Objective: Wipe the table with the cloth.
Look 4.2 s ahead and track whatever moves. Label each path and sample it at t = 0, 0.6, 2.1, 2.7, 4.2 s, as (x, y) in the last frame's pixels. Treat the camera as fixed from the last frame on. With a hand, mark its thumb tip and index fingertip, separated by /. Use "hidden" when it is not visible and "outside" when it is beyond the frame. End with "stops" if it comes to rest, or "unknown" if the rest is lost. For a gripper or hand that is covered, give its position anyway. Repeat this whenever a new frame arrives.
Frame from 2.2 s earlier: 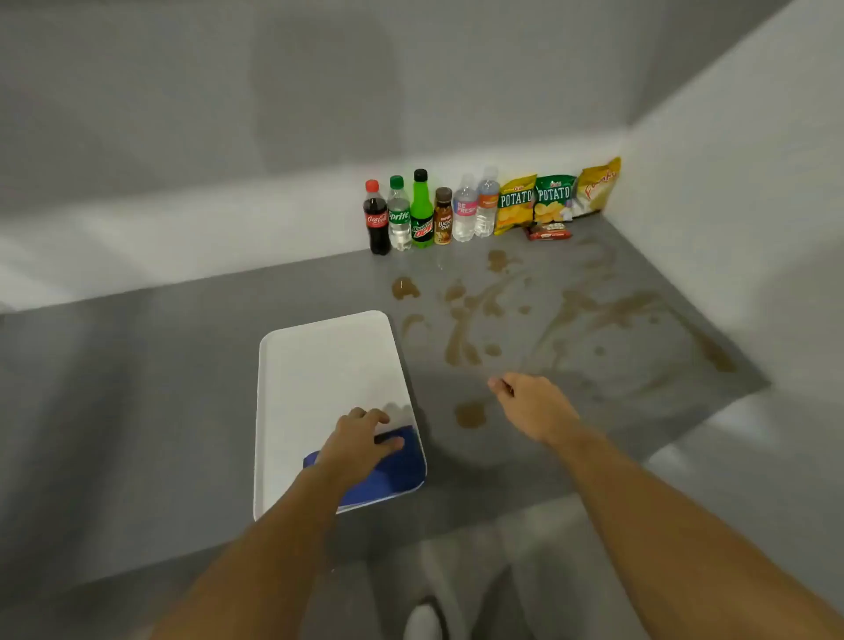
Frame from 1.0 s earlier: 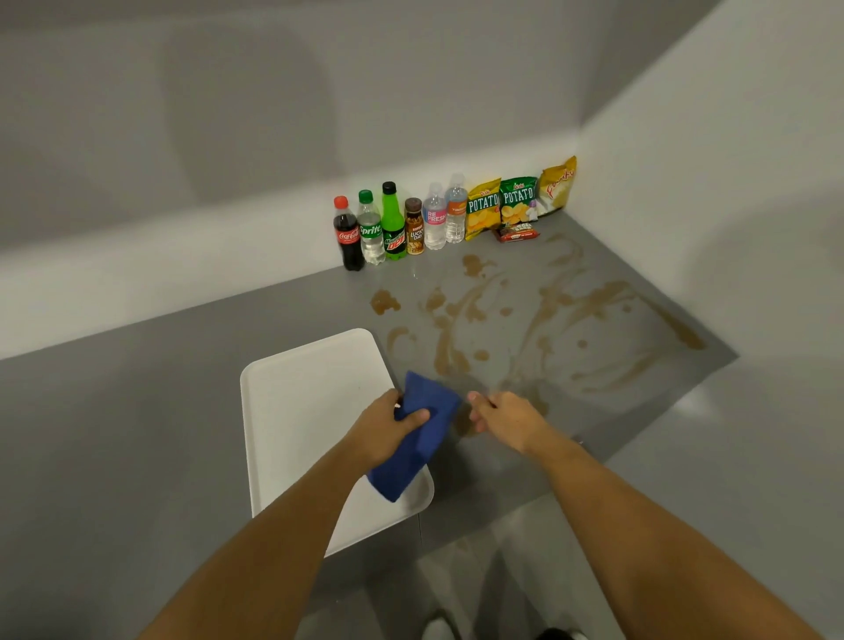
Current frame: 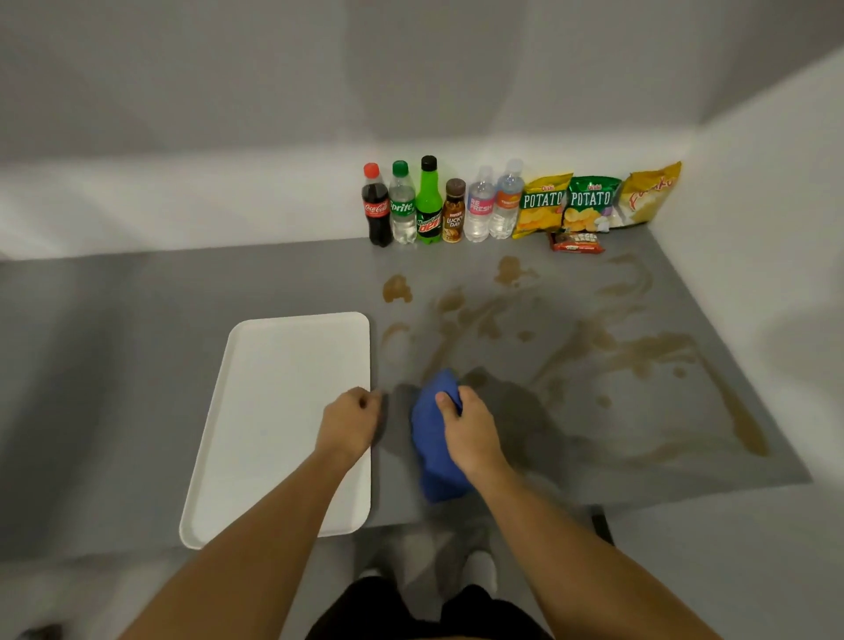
blue cloth: (439, 437) (428, 440) (487, 417) (464, 403) (576, 403)
left hand: (373, 391)/(376, 412) (387, 370)/(381, 386) (398, 358)/(393, 366) (422, 376)/(418, 380) (475, 398)/(474, 367)
right hand: (442, 393)/(448, 415) (436, 415)/(459, 404) (468, 410)/(482, 382) (442, 398)/(451, 370) (560, 390)/(580, 370)

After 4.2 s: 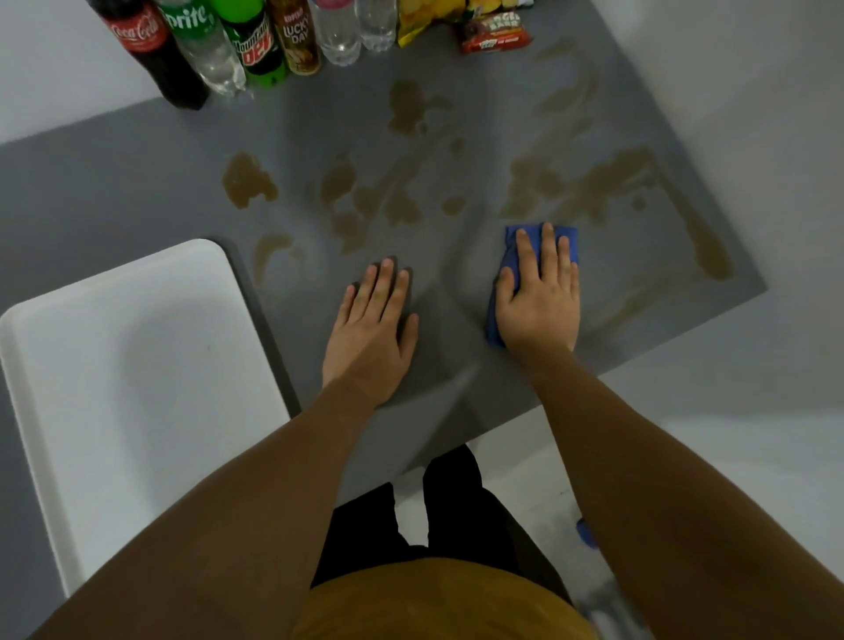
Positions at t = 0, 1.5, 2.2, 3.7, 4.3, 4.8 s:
blue cloth: (534, 285) (555, 331) (520, 240) (473, 275) (391, 327) (282, 305)
left hand: (409, 314)/(396, 271) (410, 315)/(398, 270) (409, 315)/(397, 271) (442, 274)/(432, 244) (422, 315)/(394, 277) (308, 287)/(270, 256)
right hand: (510, 270)/(529, 234) (534, 310)/(563, 278) (495, 226)/(514, 191) (492, 232)/(493, 215) (483, 239)/(484, 240) (457, 261)/(472, 223)

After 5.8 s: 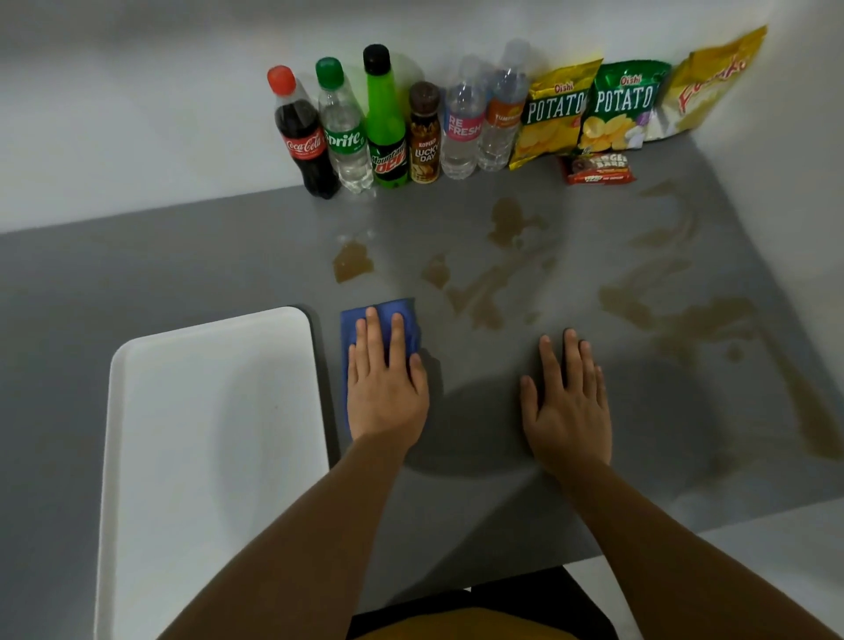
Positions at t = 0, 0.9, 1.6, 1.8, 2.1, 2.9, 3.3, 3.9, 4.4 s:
blue cloth: (381, 366) (412, 285) (365, 248) (399, 247) (443, 302) (441, 268) (470, 319) (444, 268) (500, 255)
left hand: (411, 356)/(388, 317) (440, 279)/(430, 244) (389, 244)/(377, 210) (426, 243)/(416, 208) (471, 303)/(464, 263) (467, 267)/(461, 230) (494, 322)/(493, 281) (469, 268)/(461, 232) (526, 256)/(525, 217)
right hand: (530, 377)/(554, 339) (527, 380)/(554, 342) (531, 378)/(552, 341) (532, 378)/(553, 342) (529, 376)/(553, 338) (533, 377)/(553, 341) (531, 378)/(553, 341) (562, 372)/(590, 339) (562, 372)/(591, 339)

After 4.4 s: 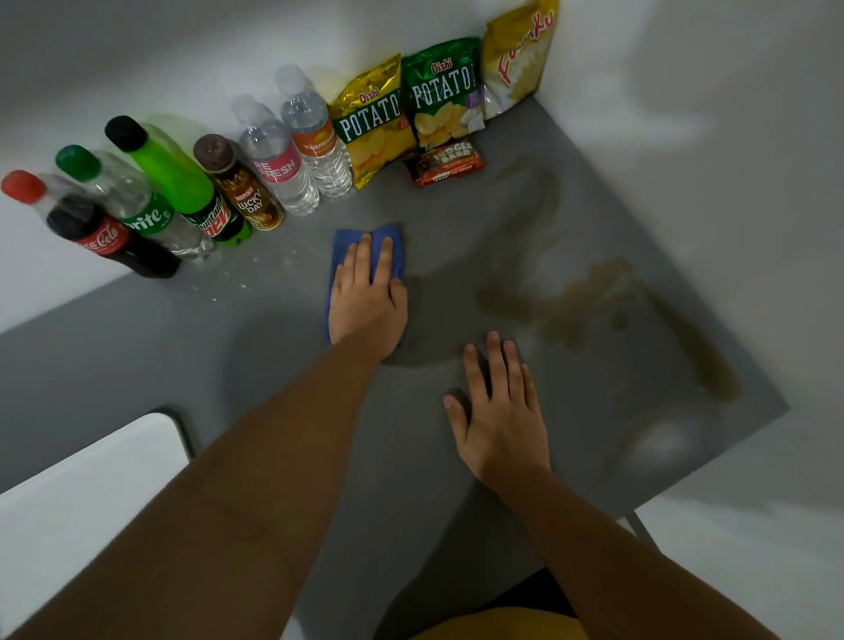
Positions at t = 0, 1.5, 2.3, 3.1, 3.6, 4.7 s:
blue cloth: (365, 286) (363, 337) (420, 318) (431, 286) (504, 323) (485, 318)
left hand: (391, 279)/(380, 238) (387, 338)/(380, 296) (449, 313)/(437, 272) (360, 294)/(344, 262) stops
right hand: (455, 393)/(478, 348) (453, 392)/(479, 346) (454, 394)/(476, 346) (401, 280)/(410, 241) (477, 310)/(500, 273) (454, 304)/(472, 267)

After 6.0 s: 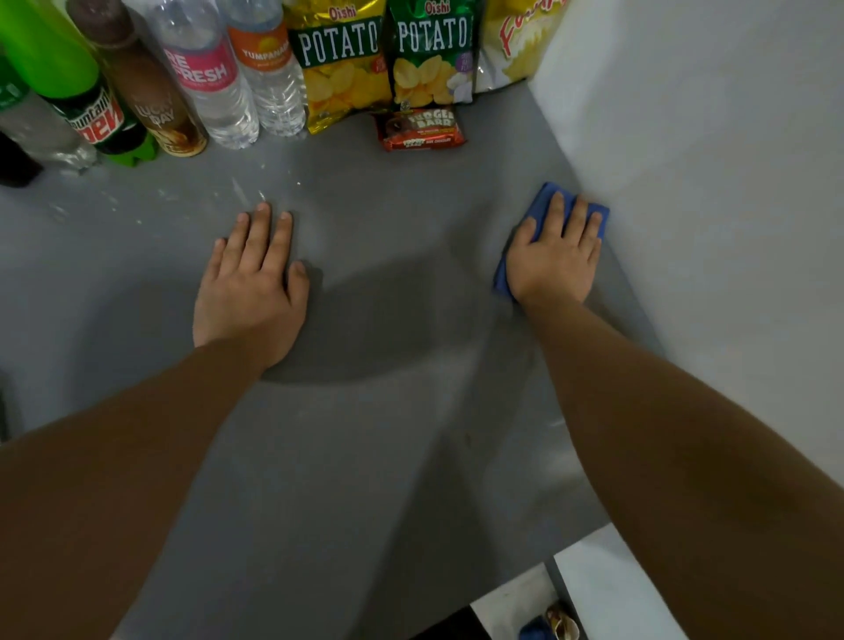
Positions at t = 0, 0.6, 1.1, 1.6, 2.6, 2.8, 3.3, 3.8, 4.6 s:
blue cloth: (551, 245) (426, 372) (527, 350) (396, 456) (519, 495) (468, 507) (536, 422) (625, 446) (597, 341)
left hand: (292, 260)/(277, 210) (295, 261)/(280, 223) (296, 307)/(288, 292) (296, 327)/(284, 329) (342, 379)/(334, 371) (350, 393)/(341, 384) (378, 363)/(362, 359) (425, 356)/(404, 354) (417, 333)/(395, 338)
right hand: (533, 222)/(563, 196) (389, 350)/(416, 303) (499, 332)/(526, 294) (357, 438)/(383, 379) (495, 468)/(538, 430) (437, 479)/(480, 437) (507, 402)/(533, 359) (601, 424)/(638, 388) (572, 321)/(598, 283)

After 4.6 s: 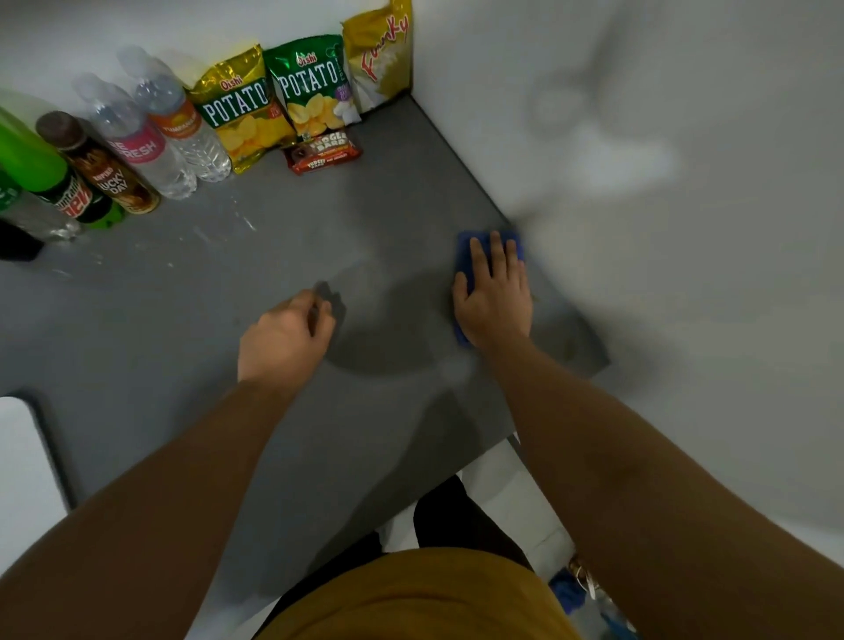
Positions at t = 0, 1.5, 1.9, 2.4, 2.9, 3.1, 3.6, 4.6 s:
blue cloth: (491, 288) (434, 390) (445, 327) (533, 359) (345, 457) (292, 431) (269, 324) (289, 321)
left hand: (326, 304)/(315, 313) (321, 320)/(315, 326) (308, 317)/(298, 330) (274, 342)/(263, 358) (213, 377)/(204, 401) (185, 389)/(171, 420) (141, 399)/(141, 419) (102, 390)/(90, 358)
right hand: (464, 276)/(482, 242) (401, 375)/(426, 335) (415, 316)/(432, 280) (509, 343)/(539, 313) (305, 461)/(322, 408) (251, 436)/(257, 384) (234, 330)/(240, 289) (253, 323)/(261, 283)

